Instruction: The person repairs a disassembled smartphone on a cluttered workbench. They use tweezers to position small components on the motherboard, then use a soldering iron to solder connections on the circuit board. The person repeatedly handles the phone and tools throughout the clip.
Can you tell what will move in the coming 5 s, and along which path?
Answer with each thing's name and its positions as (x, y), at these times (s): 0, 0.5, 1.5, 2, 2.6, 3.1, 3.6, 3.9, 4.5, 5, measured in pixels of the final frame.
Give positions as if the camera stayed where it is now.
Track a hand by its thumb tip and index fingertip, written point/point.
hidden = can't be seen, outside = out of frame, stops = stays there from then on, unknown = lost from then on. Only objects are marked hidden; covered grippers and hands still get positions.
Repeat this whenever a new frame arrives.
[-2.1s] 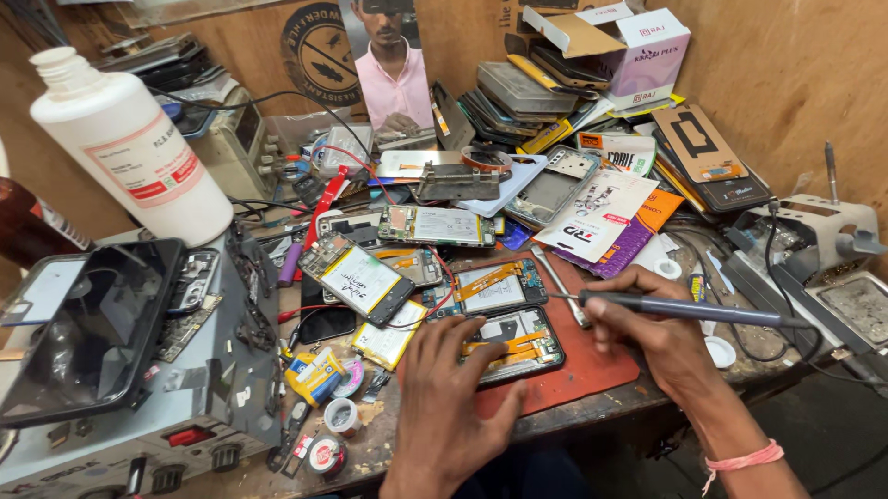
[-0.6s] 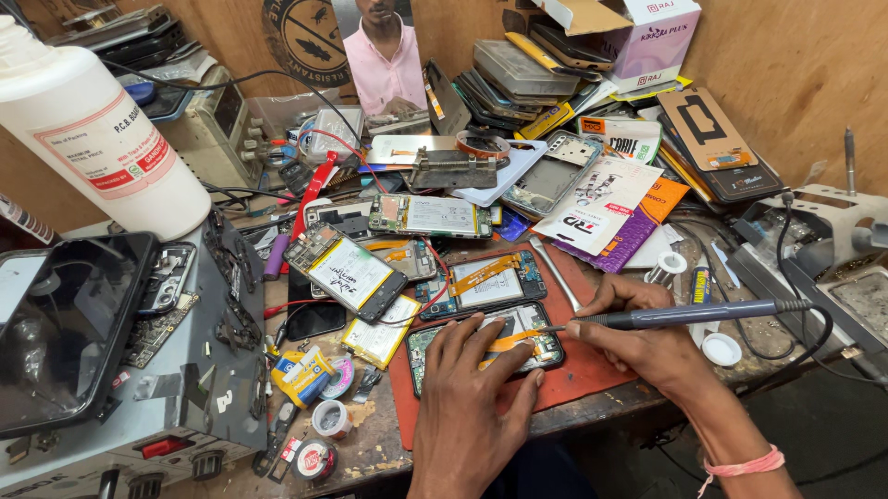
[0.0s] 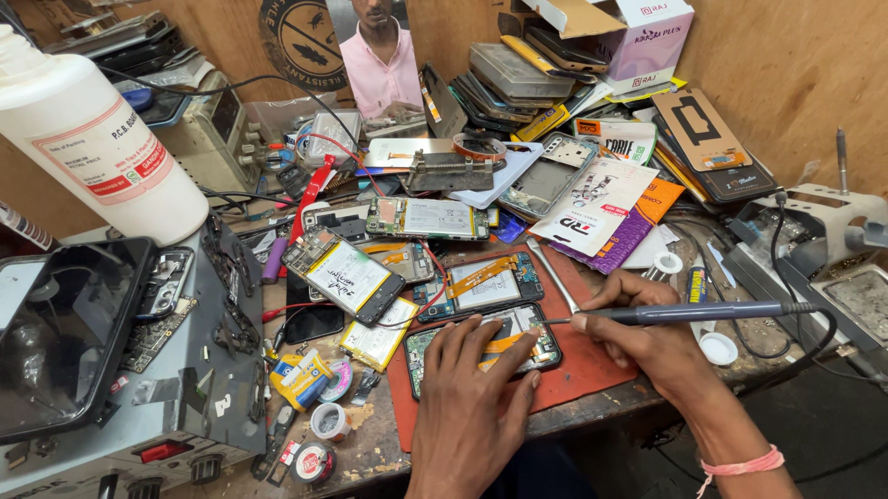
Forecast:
left hand: (532, 380)/(532, 331) (532, 378)/(532, 339) (532, 377)/(514, 335) (529, 363)/(513, 334) (534, 369)/(521, 336) (539, 377)/(531, 343) stops
right hand: (577, 324)/(594, 319) (574, 326)/(591, 323) (584, 325)/(601, 318) (587, 307)/(603, 301) (619, 320)/(617, 322) stops

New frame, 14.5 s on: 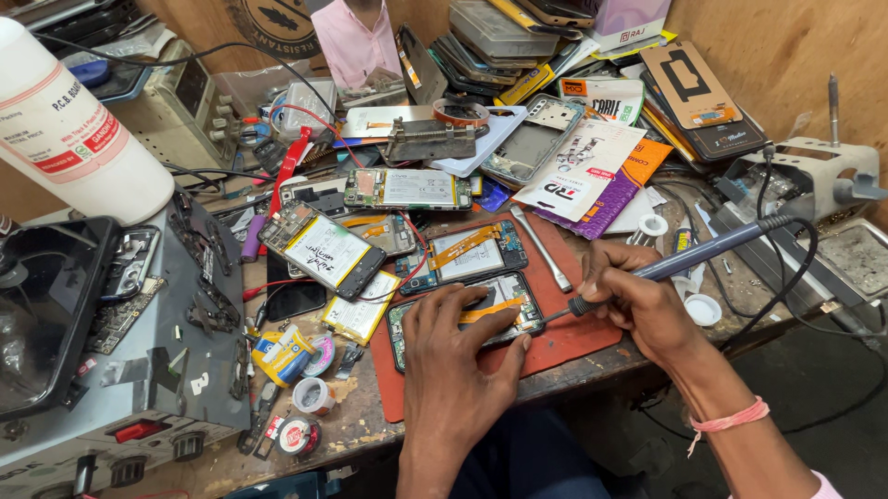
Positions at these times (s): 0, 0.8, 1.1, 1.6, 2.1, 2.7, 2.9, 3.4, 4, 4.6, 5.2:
blue-grey soldering iron: (669, 263) (670, 265) (671, 264) (687, 264) (705, 274) (678, 276) (684, 273) (690, 265) (682, 267) (725, 295) (801, 218)
right hand: (594, 281)/(600, 294) (594, 280)/(602, 293) (596, 282)/(603, 294) (614, 276)/(618, 281) (618, 272)/(620, 275) (609, 284)/(611, 290) (603, 285)/(608, 294) (607, 272)/(617, 285) (601, 275)/(615, 289) (635, 261)/(646, 259) unknown

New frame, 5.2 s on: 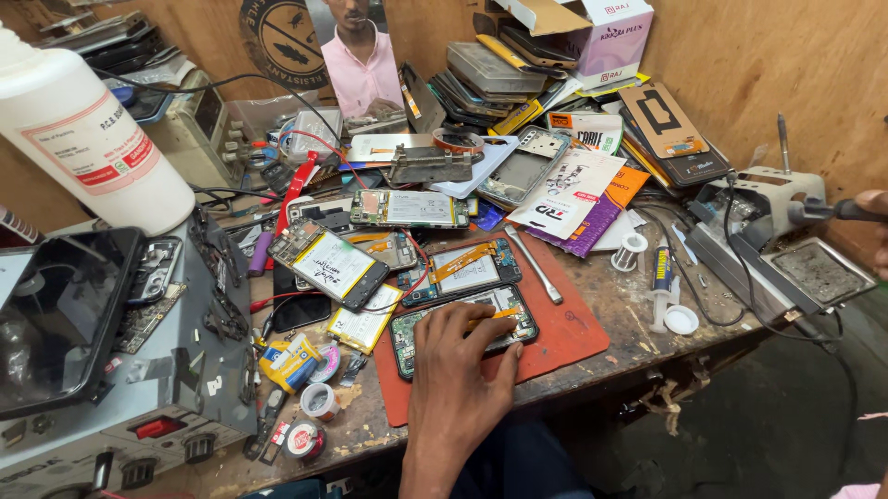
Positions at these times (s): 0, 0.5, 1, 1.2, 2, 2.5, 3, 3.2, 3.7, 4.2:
blue-grey soldering iron: (767, 233) (806, 196) hidden hidden hidden hidden hidden hidden hidden hidden
flat metal pry tool: (533, 263) (533, 263) (533, 263) (533, 263) (533, 263) (514, 258) (566, 256) (571, 259) (562, 271) (564, 282)
left hand: (516, 350)/(508, 324) (507, 355)/(498, 331) (506, 360)/(500, 337) (503, 358)/(497, 337) (472, 369)/(441, 307) (473, 373)/(443, 315) (472, 369)/(451, 328) (472, 369)/(451, 328) (473, 370)/(461, 331) (472, 366)/(462, 331)

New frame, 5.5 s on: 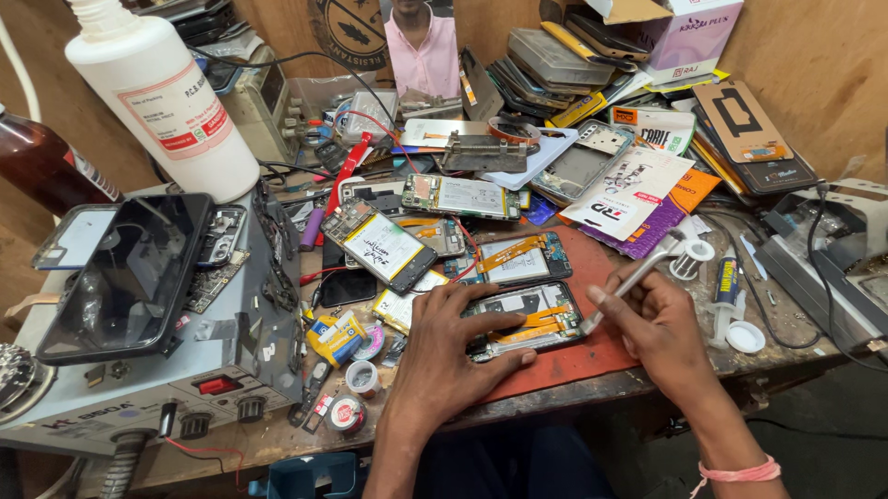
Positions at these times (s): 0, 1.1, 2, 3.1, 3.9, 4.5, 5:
flat metal pry tool: (631, 281) (624, 294) (626, 281) (627, 278) (631, 277) (534, 295) (528, 299)
opened smartphone with green board and orange flex cables: (511, 322) (519, 323) (512, 322) (530, 324) (525, 315) (517, 321) (507, 318)
left hand: (529, 362)/(516, 322) (527, 363)/(511, 327) (438, 297)/(426, 307) (526, 372)/(508, 286) (521, 356)/(489, 267) (516, 363)/(482, 260) (514, 359)/(478, 262)
right hand: (599, 294)/(607, 296) (587, 295)/(580, 285) (614, 277)/(598, 284) (613, 283)/(599, 267) (617, 279)/(596, 275) (514, 305)/(512, 292) (497, 305)/(506, 299)

